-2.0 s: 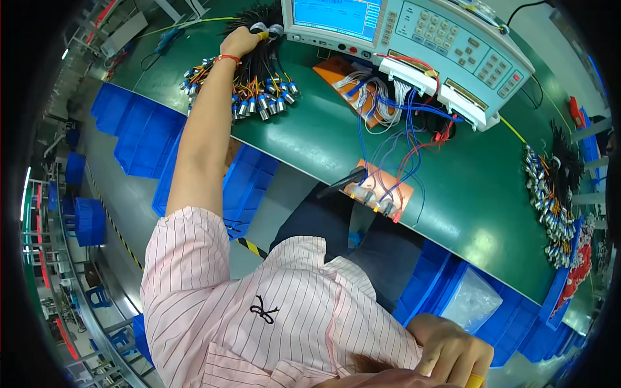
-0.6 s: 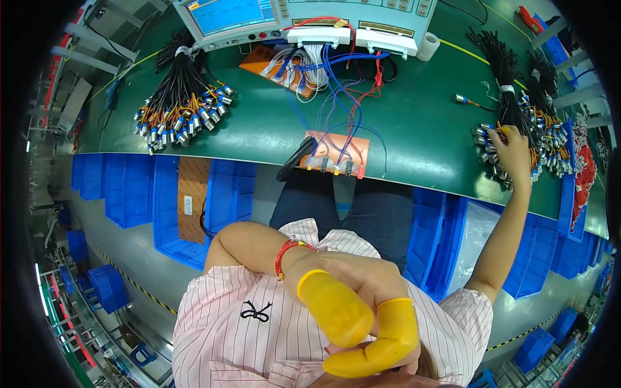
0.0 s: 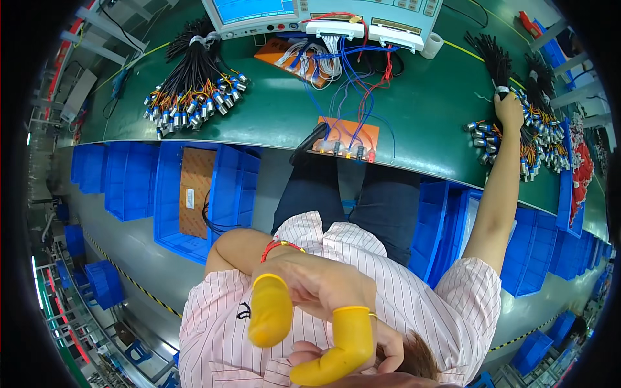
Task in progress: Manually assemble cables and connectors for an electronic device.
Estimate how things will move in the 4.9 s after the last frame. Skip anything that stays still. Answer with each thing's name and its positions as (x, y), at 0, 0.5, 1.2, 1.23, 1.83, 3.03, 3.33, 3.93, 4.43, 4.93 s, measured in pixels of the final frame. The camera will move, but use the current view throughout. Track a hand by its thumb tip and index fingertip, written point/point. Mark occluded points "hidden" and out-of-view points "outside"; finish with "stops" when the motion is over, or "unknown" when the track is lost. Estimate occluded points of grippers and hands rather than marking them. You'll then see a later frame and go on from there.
bundle of black cables with metal connectors: (505, 107) (503, 154) (348, 227) (344, 226) (308, 217) (304, 204) (306, 205) (304, 205) (302, 199) (310, 209)
left hand: (234, 318)/(329, 374) (254, 334)/(305, 361) (330, 193)/(350, 181) (323, 194)/(342, 184) (303, 200)/(316, 194) (282, 185)/(308, 182) (287, 185)/(311, 183) (298, 188)/(310, 181) (300, 191)/(314, 186) (309, 193)/(317, 186)
right hand: (494, 95)/(509, 98) (501, 148)/(514, 148) (361, 259)/(371, 230) (356, 257)/(366, 228) (331, 170)/(324, 167) (360, 167)/(346, 167) (359, 164)/(346, 164) (351, 153)/(344, 178) (366, 166)/(352, 180) (361, 163)/(343, 170)

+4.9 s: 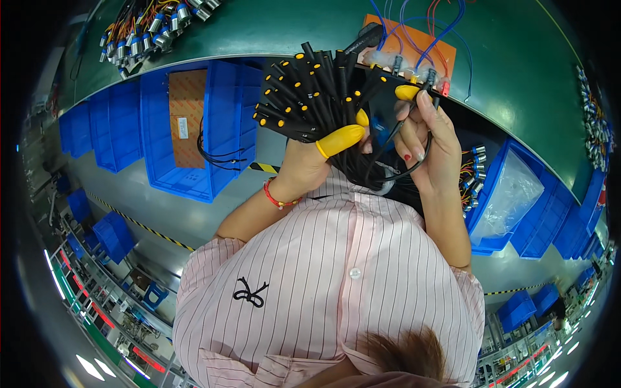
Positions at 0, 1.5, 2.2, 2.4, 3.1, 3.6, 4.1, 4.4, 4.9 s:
left hand: (351, 126)/(360, 116) (349, 130)/(358, 118) (352, 123)/(362, 111) (355, 123)/(364, 107) (361, 127)/(366, 115) (356, 127)/(364, 111) (355, 126)/(363, 109) (354, 125)/(365, 110) (358, 124)/(369, 107)
right hand: (434, 95)/(404, 98) (425, 94)/(404, 103) (424, 79)/(398, 80) (433, 79)/(413, 83) (392, 107)/(383, 110) (423, 101)/(403, 107) (402, 99)/(397, 97) (404, 96)/(400, 93) (407, 94)/(405, 97)

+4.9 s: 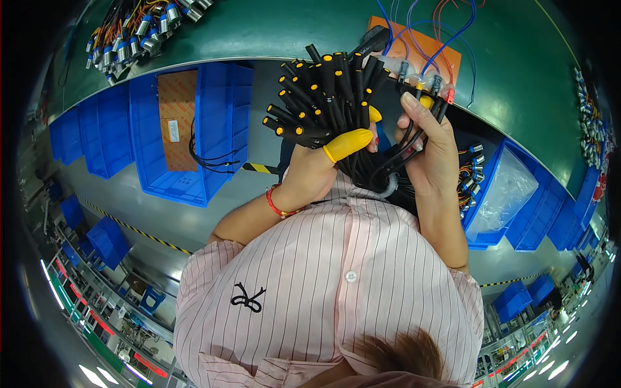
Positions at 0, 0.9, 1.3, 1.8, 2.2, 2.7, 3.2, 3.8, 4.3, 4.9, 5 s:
bundle of black cables with metal connectors: (359, 157) (359, 157) (370, 165) (366, 161) (365, 159) (364, 157) (368, 158) (370, 167) (368, 165) stops
left hand: (362, 133)/(372, 113) (366, 128)/(371, 120) (373, 129)/(377, 115) (368, 130)/(378, 115) (369, 132)/(379, 129) (367, 132)/(376, 118) (363, 127)/(369, 114) (372, 134)/(373, 120) stops
right hand: (411, 100)/(408, 103) (432, 88)/(410, 101) (410, 123)/(403, 136) (417, 107)/(400, 114) (427, 103)/(408, 110) (429, 105)/(414, 100) (425, 87)/(403, 88) (427, 111)/(426, 143) (429, 108)/(411, 116) (416, 109)/(409, 117) (420, 107)/(410, 117)

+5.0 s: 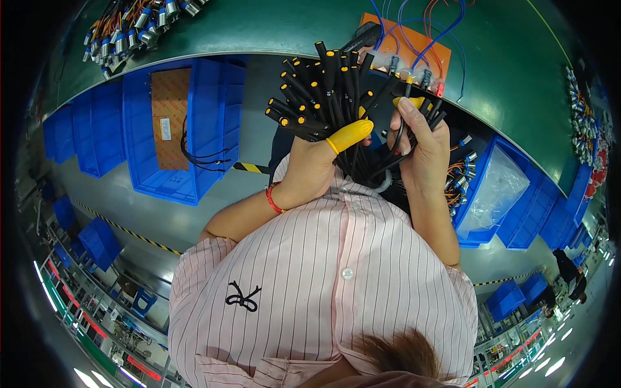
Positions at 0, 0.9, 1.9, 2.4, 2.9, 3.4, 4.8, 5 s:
right hand: (409, 102)/(399, 111) (420, 81)/(397, 82) (417, 100)/(399, 109) (410, 96)/(397, 107) (410, 98)/(399, 107) (415, 100)/(401, 108) (398, 96)/(393, 107) (371, 120)/(379, 116)

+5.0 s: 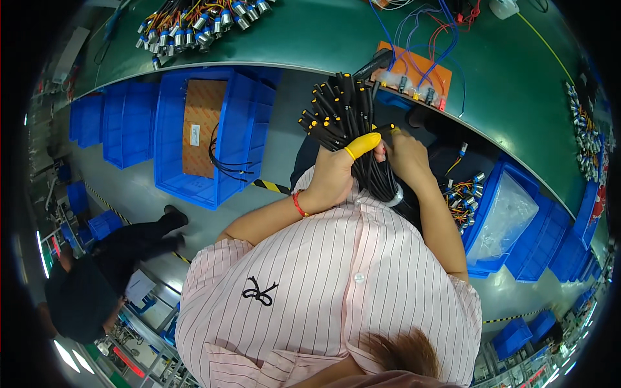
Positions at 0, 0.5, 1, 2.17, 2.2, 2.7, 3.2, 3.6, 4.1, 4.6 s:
right hand: (387, 141)/(395, 139) (382, 141)/(385, 131) (429, 114)/(406, 117) (422, 104)/(420, 137) (420, 102)/(418, 136) (420, 102)/(403, 116) (409, 113)/(390, 126) (410, 114)/(403, 121) (421, 113)/(415, 120) (412, 116)/(407, 123)

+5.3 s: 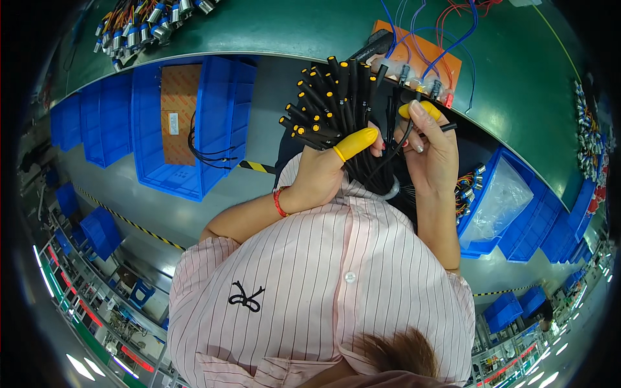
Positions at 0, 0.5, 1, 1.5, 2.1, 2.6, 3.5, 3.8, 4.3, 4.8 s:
left hand: (364, 133)/(375, 131) (366, 127)/(375, 127) (358, 128)/(367, 123) (376, 139)/(381, 129) (363, 146)/(374, 133) (367, 153)/(371, 144) (364, 145)/(372, 129) (360, 135)/(370, 121) (369, 137)/(378, 130) (368, 136)/(378, 134)
right hand: (419, 108)/(412, 109) (422, 95)/(396, 105) (406, 140)/(386, 152) (416, 103)/(399, 114) (421, 105)/(396, 115) (427, 104)/(406, 109) (430, 99)/(416, 104) (425, 86)/(404, 97) (431, 105)/(419, 110) (406, 133)/(418, 116)

